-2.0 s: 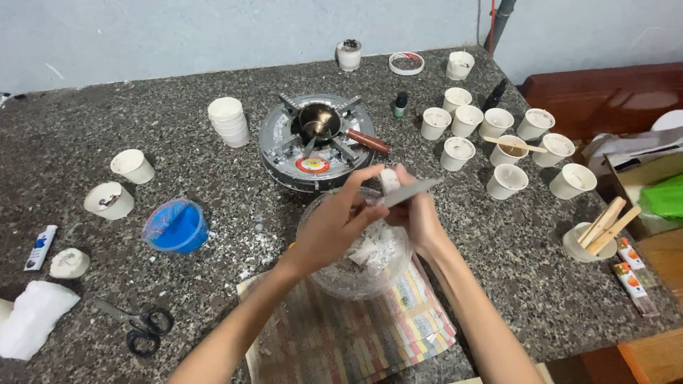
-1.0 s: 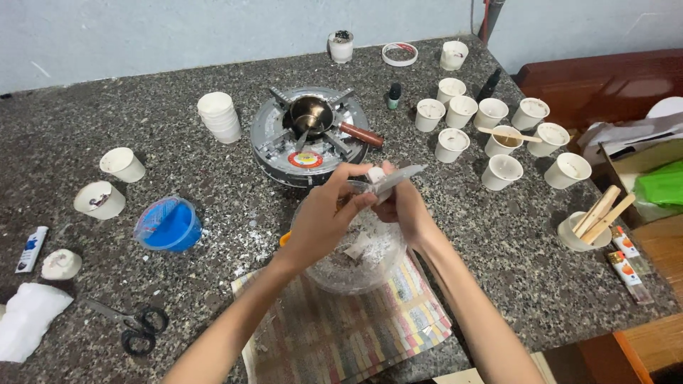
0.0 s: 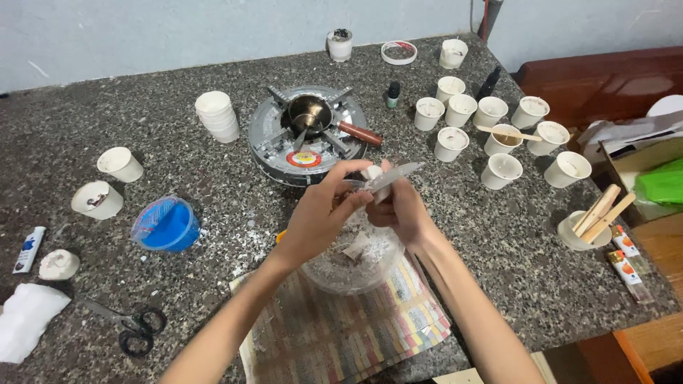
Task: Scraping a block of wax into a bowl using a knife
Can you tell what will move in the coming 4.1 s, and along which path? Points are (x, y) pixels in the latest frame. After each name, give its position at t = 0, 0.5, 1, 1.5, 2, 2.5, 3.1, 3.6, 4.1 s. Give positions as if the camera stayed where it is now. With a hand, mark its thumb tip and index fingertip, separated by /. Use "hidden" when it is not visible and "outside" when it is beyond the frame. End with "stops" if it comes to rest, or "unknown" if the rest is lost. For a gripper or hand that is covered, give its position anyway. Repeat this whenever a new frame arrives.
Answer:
knife with orange handle: (361, 192) (357, 184) (368, 200) (356, 186) (341, 198) (344, 200) (354, 201) (350, 200) (341, 187)
left hand: (368, 192)/(371, 166) (361, 186)/(360, 184) (379, 205)/(375, 151) (360, 187)/(366, 171) (337, 179)/(367, 178) (354, 177)/(376, 159) (363, 183)/(381, 163) (364, 200)/(365, 177) (348, 180)/(359, 192)
right hand: (384, 156)/(378, 202) (373, 175)/(383, 208) (389, 156)/(365, 177) (370, 170)/(377, 205) (387, 165)/(369, 188) (390, 157)/(370, 180) (387, 162)/(379, 191) (396, 151)/(374, 175) (387, 146)/(364, 177)

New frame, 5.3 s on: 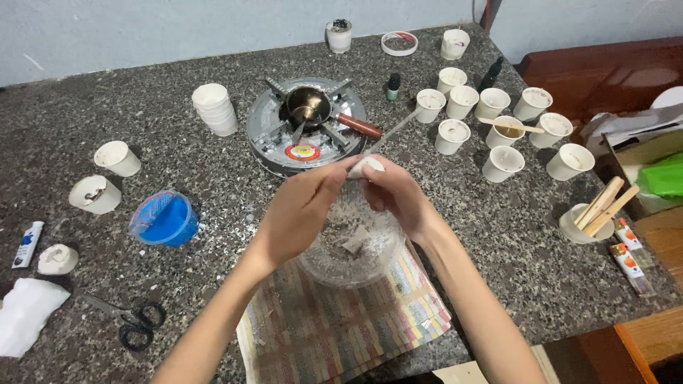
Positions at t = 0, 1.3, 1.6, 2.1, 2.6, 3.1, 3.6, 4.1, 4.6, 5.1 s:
knife with orange handle: (348, 173) (372, 201) (371, 193) (346, 186) (360, 206) (359, 215) (355, 215) (351, 213) (359, 218) (354, 217)
white wax block: (366, 167) (395, 173) (386, 171) (373, 173) (372, 182) (371, 185) (369, 189) (366, 190) (374, 187) (367, 191)
left hand: (340, 160)/(368, 154) (382, 209)/(384, 168) (383, 199)/(380, 168) (340, 192)/(359, 189) (358, 214)/(366, 195) (365, 226)/(354, 184) (362, 222)/(355, 186) (359, 222)/(355, 187) (365, 223)/(359, 184) (361, 222)/(356, 195)
right hand: (363, 168)/(352, 168) (403, 151)/(384, 158) (400, 151)/(382, 156) (379, 154)/(374, 163) (379, 159)/(364, 190) (375, 161)/(350, 183) (370, 165)/(352, 189) (365, 164)/(361, 201) (377, 164)/(361, 186) (368, 168)/(354, 193)

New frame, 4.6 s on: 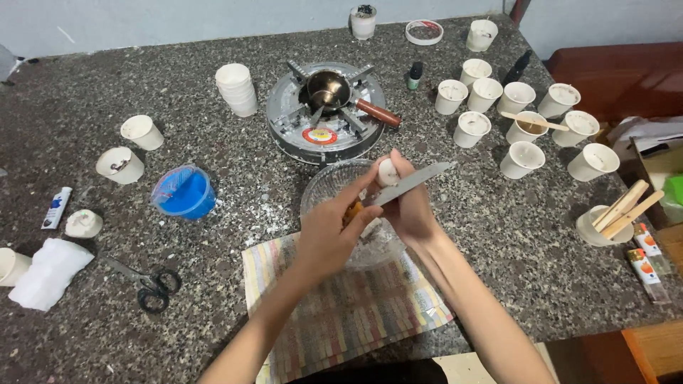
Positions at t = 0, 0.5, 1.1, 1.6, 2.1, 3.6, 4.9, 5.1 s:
knife with orange handle: (371, 202) (366, 200) (372, 199) (364, 196) (370, 197) (364, 185) (372, 197) (376, 202)
white wax block: (388, 173) (381, 176) (382, 172) (381, 176) (381, 175) (376, 182) (378, 175) (383, 174)
left hand: (376, 207)/(374, 168) (373, 205)/(369, 180) (377, 205)/(370, 168) (375, 199)/(371, 175) (377, 202)/(373, 170) (369, 194)/(368, 176) (378, 206)/(367, 171) (380, 209)/(369, 167)
right hand: (393, 149)/(375, 172) (383, 153)/(367, 177) (390, 153)/(378, 168) (386, 150)/(368, 176) (391, 148)/(368, 179) (382, 148)/(367, 186) (389, 153)/(366, 175) (398, 151)/(375, 172)

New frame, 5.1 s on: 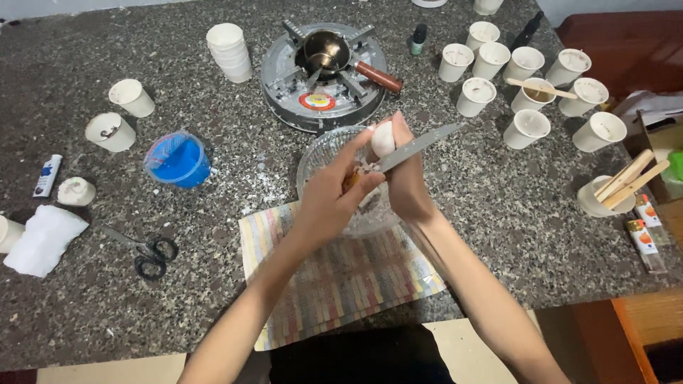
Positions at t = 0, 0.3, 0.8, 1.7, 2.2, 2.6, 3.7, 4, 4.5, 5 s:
knife with orange handle: (376, 167) (373, 166) (361, 152) (363, 156) (376, 167) (372, 165) (377, 169) (377, 167) (373, 164) (371, 164)
white wax block: (383, 140) (379, 143) (371, 159) (375, 157) (383, 141) (375, 147) (382, 143) stops
left hand: (380, 174)/(370, 131) (377, 168)/(368, 131) (363, 157)/(359, 140) (366, 161)/(366, 138) (380, 172)/(373, 128) (373, 168)/(369, 132) (381, 176)/(376, 129) (379, 174)/(374, 133) (374, 169)/(372, 129) (373, 169)/(370, 133)
right hand: (399, 115)/(375, 137) (397, 119)/(373, 141) (377, 126)/(360, 161) (379, 126)/(364, 155) (402, 113)/(372, 137) (392, 119)/(375, 139) (398, 115)/(377, 139) (397, 113)/(376, 139) (392, 122)/(369, 138) (396, 118)/(373, 138)

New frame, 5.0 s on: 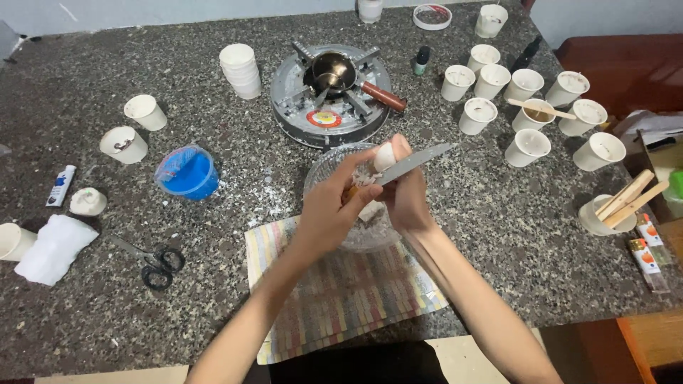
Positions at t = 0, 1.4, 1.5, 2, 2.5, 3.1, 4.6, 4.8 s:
knife with orange handle: (375, 180) (372, 178) (371, 178) (364, 169) (373, 177) (371, 177) (360, 167) (364, 167)
white wax block: (385, 159) (380, 162) (380, 163) (377, 176) (382, 160) (381, 167) (377, 160) (374, 155)
left hand: (376, 185)/(374, 150) (373, 183)/(370, 158) (374, 186)/(369, 161) (367, 173)/(359, 167) (375, 184)/(371, 156) (373, 181)/(364, 168) (363, 172)/(365, 142) (365, 173)/(362, 141)
right hand: (399, 137)/(376, 155) (387, 135)/(375, 166) (384, 135)/(378, 168) (370, 137)/(372, 178) (378, 137)/(386, 173) (370, 145)/(377, 173) (377, 149)/(375, 168) (378, 147)/(376, 168)

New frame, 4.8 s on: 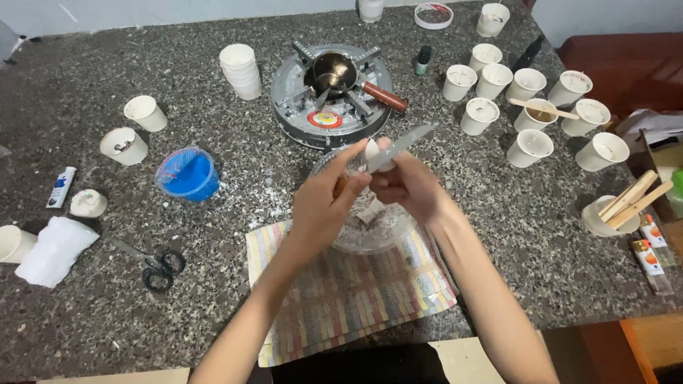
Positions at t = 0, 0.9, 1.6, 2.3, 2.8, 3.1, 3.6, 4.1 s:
white wax block: (376, 157) (379, 170) (376, 163) (380, 168) (377, 166) (375, 175) (379, 169) (373, 178)
left hand: (367, 175)/(364, 142) (365, 176)/(362, 156) (375, 183)/(367, 149) (370, 178)/(364, 154) (369, 179)/(361, 153) (367, 175)/(362, 161) (367, 175)/(365, 155) (365, 174)/(356, 168)
right hand: (379, 149)/(377, 169) (372, 165)/(381, 170) (377, 146)/(387, 168) (375, 162)/(385, 174) (370, 154)/(377, 170) (369, 163)/(375, 175) (369, 150)/(380, 167) (368, 175)/(367, 174)

